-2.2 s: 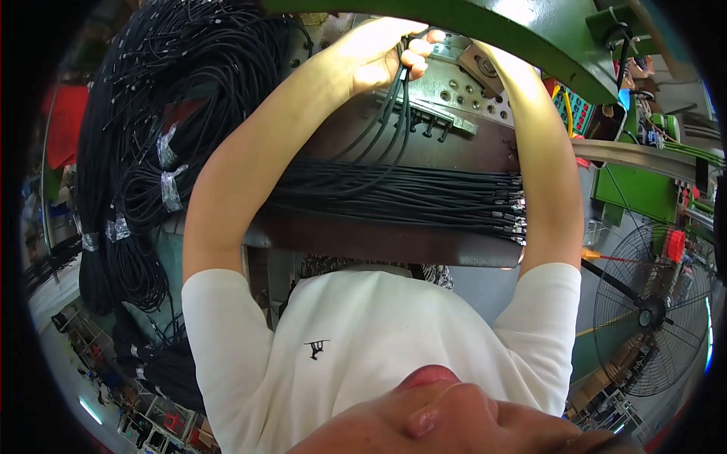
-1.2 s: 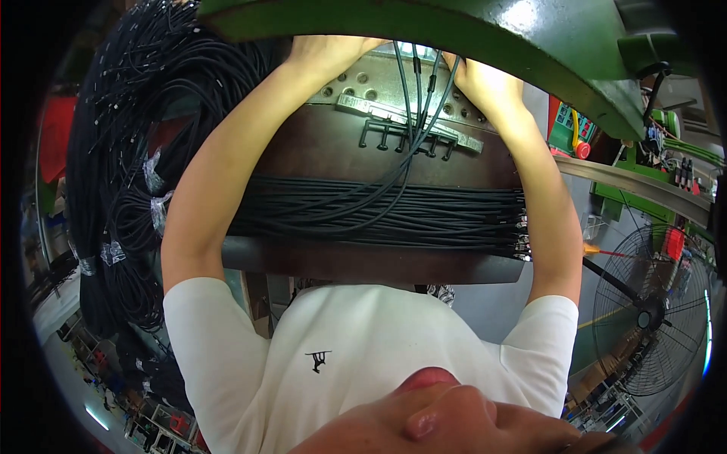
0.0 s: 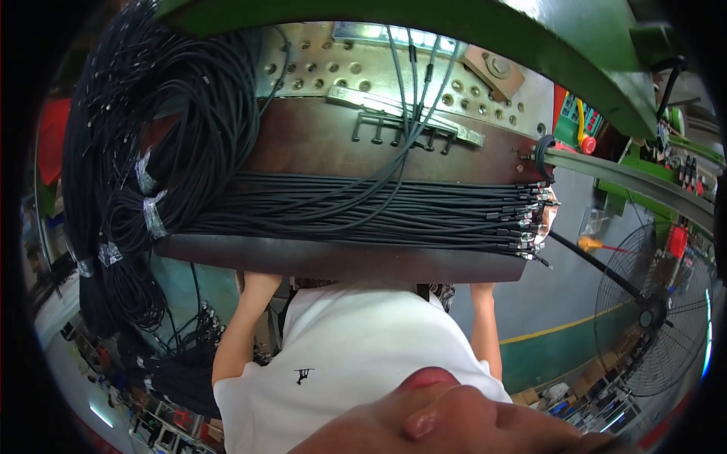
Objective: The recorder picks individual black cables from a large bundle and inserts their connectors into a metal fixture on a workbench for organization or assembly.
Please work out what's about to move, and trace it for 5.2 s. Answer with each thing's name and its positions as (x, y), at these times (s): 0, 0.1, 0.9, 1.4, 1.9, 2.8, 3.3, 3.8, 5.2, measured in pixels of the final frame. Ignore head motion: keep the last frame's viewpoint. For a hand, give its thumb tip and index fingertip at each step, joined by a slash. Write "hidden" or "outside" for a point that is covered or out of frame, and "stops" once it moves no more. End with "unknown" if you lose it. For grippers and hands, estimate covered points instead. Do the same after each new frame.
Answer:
slotted metal fixture bar: (407, 115) (407, 115) (407, 115) (407, 115) (407, 115) (407, 115) (443, 172) (436, 170) (450, 179)
black plastic comb-shaped runner: (403, 129) (403, 129) (403, 129) (560, 222) hidden hidden hidden hidden hidden
bunch of black cables: hidden hidden hidden hidden (406, 232) (415, 246) (400, 239) (399, 232) (403, 258)
left hand: (281, 251)/(278, 239) (283, 248)/(279, 236) (352, 330)/(358, 303) (318, 239)/(315, 180) (291, 220)/(296, 201) (434, 234)/(448, 231) (407, 231)/(421, 241) (383, 212)/(405, 230) (403, 261)/(399, 290)
right hand: (472, 255)/(481, 242) (473, 253)/(483, 240) (460, 311)/(456, 293) (563, 223)/(575, 221) (469, 260)/(468, 250) (464, 222)/(442, 185) (463, 176)/(466, 165) (428, 174)/(429, 168) (460, 224)/(466, 217)

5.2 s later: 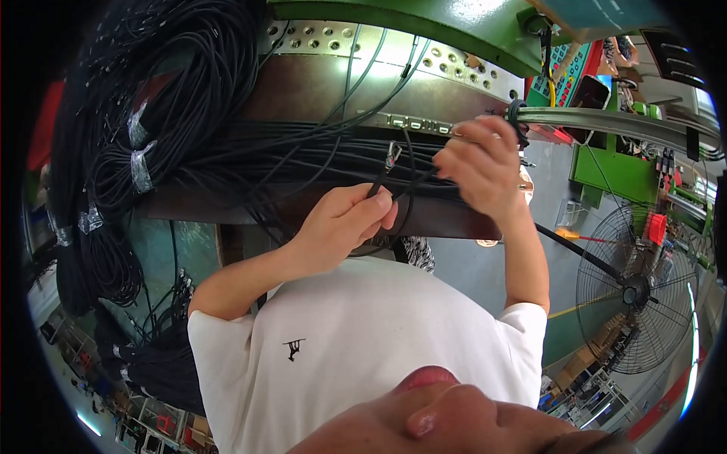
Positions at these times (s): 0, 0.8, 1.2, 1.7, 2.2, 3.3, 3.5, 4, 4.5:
slotted metal fixture bar: (427, 125) (416, 124) (429, 131) (421, 125) (430, 125) (428, 127) (428, 127) (428, 127) (399, 106)
slotted metal fixture bar: hidden hidden hidden hidden hidden hidden (411, 10) (384, 55) (385, 48)
black plastic comb-shaped runner: hidden hidden hidden hidden hidden hidden (405, 21) (372, 62) (378, 58)
bunch of black cables: (363, 96) (363, 96) (363, 96) (363, 96) (363, 96) (387, 82) (356, 84) (94, 106) hidden
bunch of black cables: (386, 195) (395, 188) (408, 177) (422, 176) (430, 178) (423, 191) (423, 191) (423, 191) (403, 176)
left hand: (386, 196)/(383, 229) (397, 155)/(417, 191) (414, 160)/(433, 166) (428, 165)/(448, 184) (463, 187)/(463, 217) (405, 30)/(430, 53) (372, 68)/(365, 97) (65, 101)/(72, 95) (398, 163)/(405, 156)
right hand: (439, 167)/(444, 158) (425, 146)/(416, 133) (461, 139)/(464, 127) (454, 152)/(451, 139) (452, 146)/(457, 132) (454, 1)/outside (454, 28)/(462, 30) (410, 68)/(417, 60) (417, 117)/(417, 104)

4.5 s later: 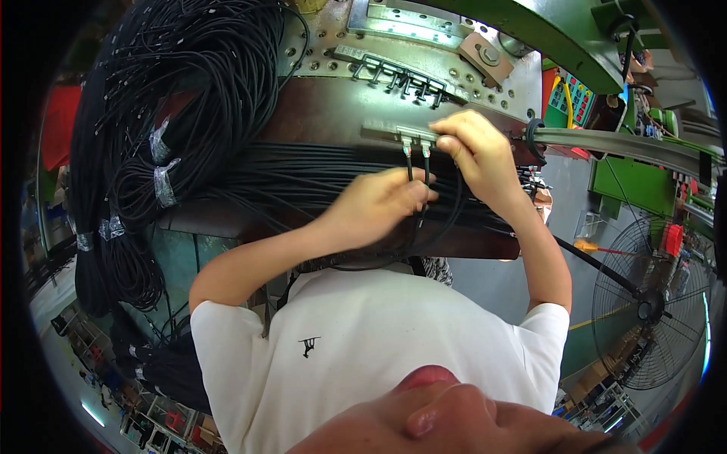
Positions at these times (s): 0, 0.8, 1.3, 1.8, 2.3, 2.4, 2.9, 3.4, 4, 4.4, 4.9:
slotted metal fixture bar: (400, 72) (400, 72) (400, 72) (400, 72) (400, 72) (400, 72) (400, 72) (400, 72) (435, 97) (441, 118) (441, 118)
black plastic comb-shaped runner: (399, 82) (399, 82) (399, 82) (399, 82) (399, 82) (399, 82) (399, 82) (399, 82) (435, 78) (572, 210) hidden
bunch of black cables: (425, 199) (396, 103) stops
left hand: (421, 187)/(428, 178) (401, 14)/(395, 7) (369, 21)/(371, 13) (372, 41)/(371, 1) (287, 233)/(287, 219) (289, 229)/(290, 219) (288, 223)/(290, 211) (391, 270)/(414, 238) (379, 91)/(377, 70) (340, 178)/(347, 142) (369, 213)/(355, 194)
right hand: (440, 140)/(440, 128) (455, 34)/(446, 16) (463, 36)/(470, 33) (469, 55)/(480, 44) (465, 252)/(475, 235) (472, 241)/(485, 227) (475, 237)/(479, 228) (523, 170)/(532, 143) (464, 76)/(470, 92) (568, 233)/(578, 223) (466, 240)/(467, 224)

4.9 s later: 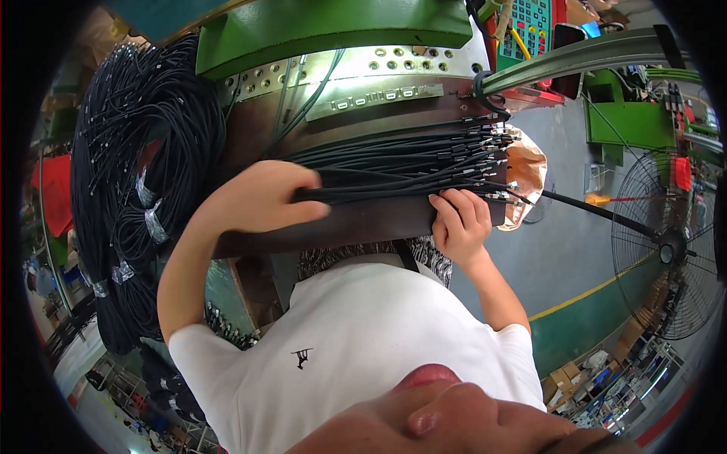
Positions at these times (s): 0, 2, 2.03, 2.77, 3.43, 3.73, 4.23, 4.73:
slotted metal fixture bar: (377, 100) (367, 127) (366, 129) (352, 135) (367, 129) (369, 128) (370, 132) (374, 128)
bunch of black cables: (375, 191) (344, 190) (344, 189) (348, 194) (320, 197) (358, 189) (361, 193) (381, 191)
left hand: (321, 209)/(309, 194) (324, 166)/(348, 167) (323, 166)/(347, 168) (342, 171)/(359, 192) (299, 194)/(310, 188) (334, 182)/(366, 202) (342, 194)/(368, 191) (377, 201)/(398, 226)
right hand: (441, 214)/(435, 197) (366, 127)/(360, 115) (363, 129)/(359, 118) (387, 143)/(367, 126) (400, 128)/(385, 117) (374, 134)/(372, 126) (407, 132)/(401, 124) (409, 133)/(405, 125)

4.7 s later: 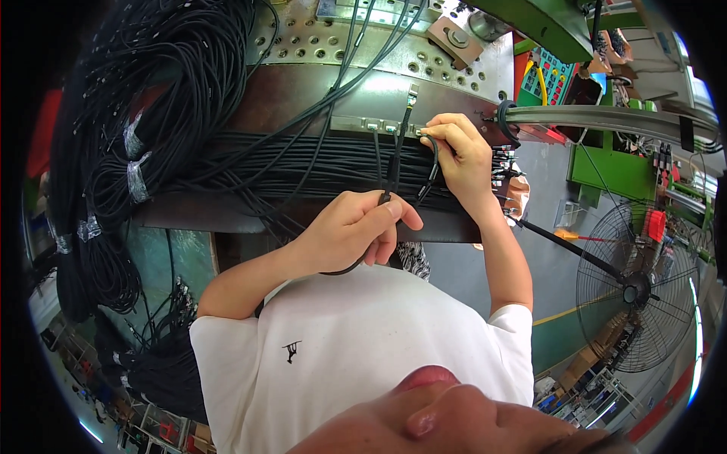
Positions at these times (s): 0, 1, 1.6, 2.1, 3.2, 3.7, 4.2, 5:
slotted metal fixture bar: hidden hidden hidden (394, 40) (384, 73) stops
slotted metal fixture bar: (398, 128) (396, 130) (403, 136) (403, 136) (383, 103) hidden hidden hidden
black plastic comb-shaped runner: hidden hidden hidden (392, 48) (394, 92) stops
bunch of black cables: (336, 93) (336, 93) (389, 73) (162, 131) hidden hidden hidden hidden
bunch of black cables: (393, 193) (419, 193) (405, 200) (405, 200) (396, 175) (359, 76) (370, 84) (372, 83)
left hand: (399, 203)/(410, 231) (394, 187)/(395, 181) (404, 27)/(425, 50) (140, 77)/(152, 93) (358, 112)/(369, 102) outside/(399, 10) (358, 2)/outside (353, 2)/outside
right hand: (430, 141)/(430, 133) (447, 140)/(445, 134) (449, 4)/(461, 5) (410, 61)/(417, 50) (404, 112)/(401, 92) outside (426, 18)/(419, 8) (412, 21)/(427, 12)

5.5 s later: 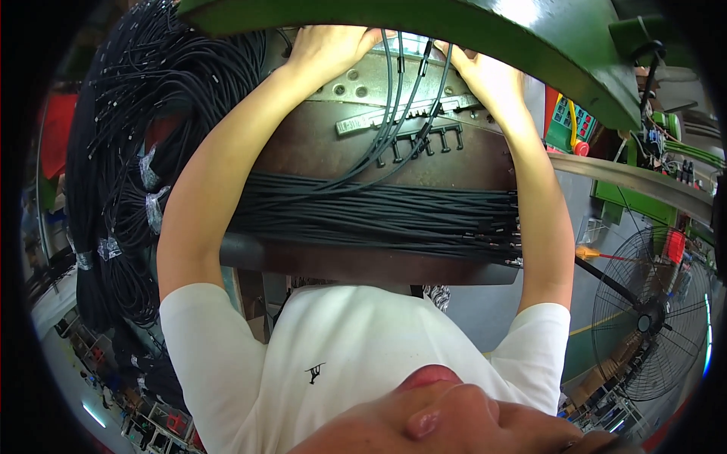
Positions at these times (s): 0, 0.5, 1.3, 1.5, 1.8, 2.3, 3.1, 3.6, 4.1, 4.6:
slotted metal fixture bar: (407, 113) (407, 113) (407, 113) (407, 113) (407, 113) (407, 113) (407, 113) (400, 111) (417, 183) (421, 186)
black plastic comb-shaped runner: (420, 141) (420, 141) (420, 141) (420, 141) (411, 149) (560, 248) hidden hidden hidden hidden
bunch of black cables: hidden hidden hidden hidden hidden hidden (477, 257) (388, 235) (390, 228) (379, 229)
left hand: (371, 33)/(361, 20) (281, 263)/(280, 251) (276, 243)/(277, 235) (318, 287)/(318, 273) (436, 255)/(444, 203) (300, 192)/(299, 170) (480, 268)/(470, 268) (394, 239)/(402, 239) (398, 234)/(403, 236) (373, 231)/(392, 240)
right hand: (446, 44)/(458, 41) (488, 267)/(499, 254) (470, 255)/(476, 245) (464, 286)/(472, 273) (446, 129)/(454, 117) (540, 264)/(552, 263) (548, 234)/(519, 208) (429, 127)/(442, 95) (449, 197)/(439, 182) (419, 206)/(406, 190)

